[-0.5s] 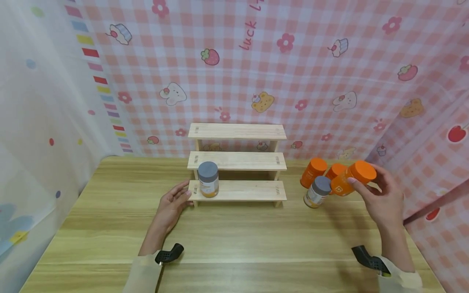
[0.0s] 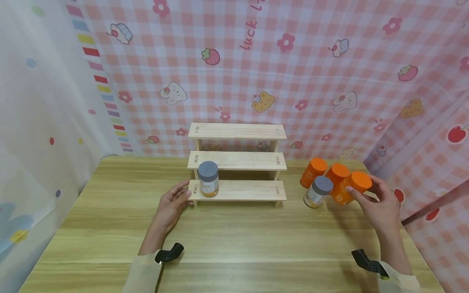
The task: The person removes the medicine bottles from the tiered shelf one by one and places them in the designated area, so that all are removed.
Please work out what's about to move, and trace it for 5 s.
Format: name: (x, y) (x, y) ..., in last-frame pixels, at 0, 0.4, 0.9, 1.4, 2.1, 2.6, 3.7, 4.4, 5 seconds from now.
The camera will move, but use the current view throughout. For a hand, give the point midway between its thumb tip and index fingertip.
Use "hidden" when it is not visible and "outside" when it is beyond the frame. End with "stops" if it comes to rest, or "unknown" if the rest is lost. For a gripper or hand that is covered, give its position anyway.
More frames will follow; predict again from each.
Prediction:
orange bottle with orange cap: (351, 188) (340, 196) (338, 197) stops
right hand: (349, 180) (338, 187) (338, 187) (341, 178) (314, 176) (285, 176) (237, 179) (217, 178) (209, 174)

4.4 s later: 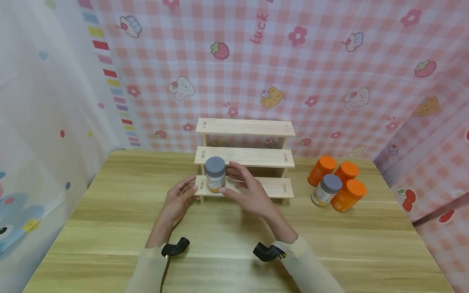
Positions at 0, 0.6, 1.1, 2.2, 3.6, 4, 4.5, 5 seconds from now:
gray-capped bottle with white label: (215, 175) (216, 174) (216, 175) (248, 172) (317, 184) (324, 196) (327, 207) (333, 214)
right hand: (224, 174) (216, 170) (213, 170) (244, 168) (309, 180) (317, 192) (321, 200) (326, 207)

